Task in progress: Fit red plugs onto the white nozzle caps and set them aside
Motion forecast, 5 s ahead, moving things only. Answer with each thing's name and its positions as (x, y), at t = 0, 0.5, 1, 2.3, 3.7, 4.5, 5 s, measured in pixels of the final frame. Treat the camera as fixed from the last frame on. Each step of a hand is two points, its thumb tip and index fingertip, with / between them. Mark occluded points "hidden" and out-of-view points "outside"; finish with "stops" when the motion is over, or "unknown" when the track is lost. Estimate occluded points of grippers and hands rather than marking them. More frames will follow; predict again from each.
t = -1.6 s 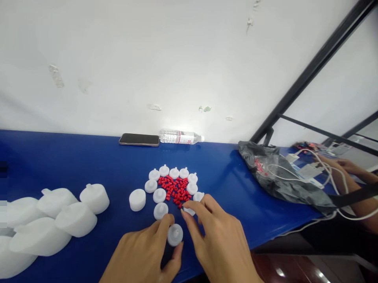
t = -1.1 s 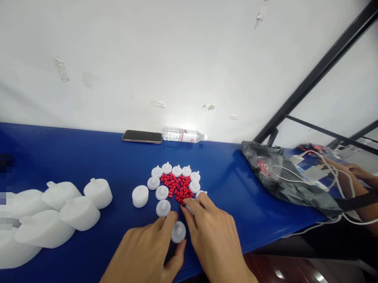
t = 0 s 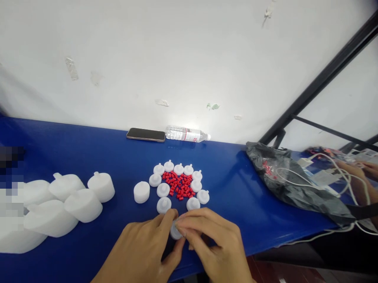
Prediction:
white nozzle cap: (175, 230) (176, 229) (182, 228) (227, 192) stops
white nozzle cap: (193, 204) (193, 204) (193, 204) (173, 238) (174, 234) (175, 233) (176, 236)
small red plug: (177, 226) hidden hidden (233, 188) stops
small red plug: hidden hidden hidden (191, 197) hidden (186, 227) (189, 239)
left hand: (173, 232)/(176, 232) (171, 231)/(174, 235) (175, 234)/(178, 220) (175, 234)/(175, 224) (181, 239)/(176, 233) (179, 237)/(179, 231) (176, 247)/(182, 238)
right hand: (183, 227)/(175, 228) (181, 228)/(175, 238) (193, 227)/(187, 233) (196, 203)/(192, 198) (185, 225)/(182, 230) (186, 225)/(182, 230) (187, 232)/(192, 241)

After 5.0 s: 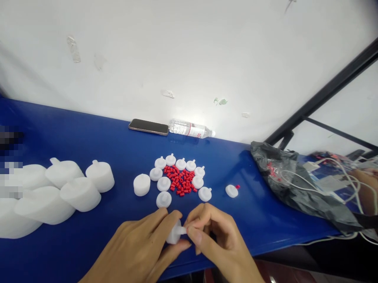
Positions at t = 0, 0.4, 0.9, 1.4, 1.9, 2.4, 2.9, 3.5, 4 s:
white nozzle cap: (175, 232) (183, 241) (187, 246) (187, 240) (224, 213) (226, 198) stops
white nozzle cap: (205, 193) (205, 193) (205, 193) (205, 193) (205, 193) (205, 193) (181, 239) (177, 230) (176, 223)
small red plug: (189, 236) (193, 249) (190, 262) (190, 253) (207, 230) (221, 211) (232, 195) stops
small red plug: hidden hidden hidden hidden hidden hidden hidden (194, 191) (197, 211)
left hand: (175, 243)/(181, 234) (181, 247)/(193, 227) (179, 249)/(196, 227) (183, 249)/(198, 227) (179, 233)/(193, 211) (178, 233)/(190, 211) (181, 244)/(189, 224) (175, 232)/(182, 223) (174, 233)/(182, 208)
right hand: (188, 229)/(192, 238) (189, 260)/(182, 209) (190, 270)/(188, 225) (187, 250)/(187, 218) (228, 209)/(220, 206) (215, 193)/(212, 187) (193, 232)/(185, 232) (198, 192)/(195, 195) (193, 213)/(193, 213)

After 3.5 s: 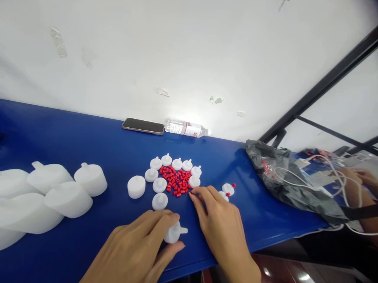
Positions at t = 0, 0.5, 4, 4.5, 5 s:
white nozzle cap: (174, 233) (172, 226) hidden hidden (213, 192)
small red plug: (190, 191) (193, 212) hidden hidden hidden
left hand: (171, 235)/(178, 225) (169, 237)/(178, 210) unknown
right hand: (194, 192)/(192, 196) (189, 214)/(189, 215) unknown

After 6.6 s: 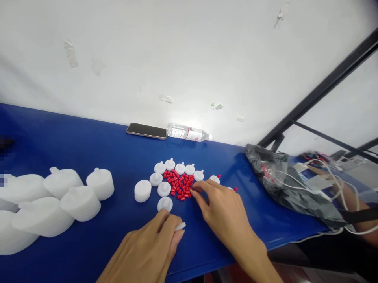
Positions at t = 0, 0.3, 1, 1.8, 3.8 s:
white nozzle cap: (198, 175) (198, 175) (198, 175) (198, 175) (197, 189)
right hand: (196, 190)/(193, 190) (200, 193)/(196, 195) (185, 223)/(187, 218) (183, 227)/(188, 238) (205, 185)/(204, 189)

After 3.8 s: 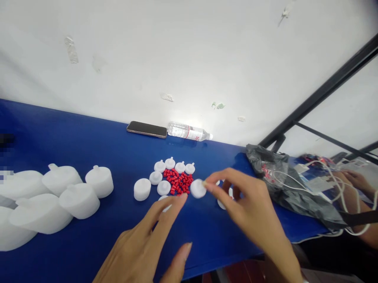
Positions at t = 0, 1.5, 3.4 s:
white nozzle cap: (198, 188) (179, 229) (178, 237)
left hand: (183, 242)/(183, 200) (180, 236)/(187, 215) unknown
right hand: (205, 184)/(205, 188) (186, 215)/(187, 219) (192, 228)/(185, 233)

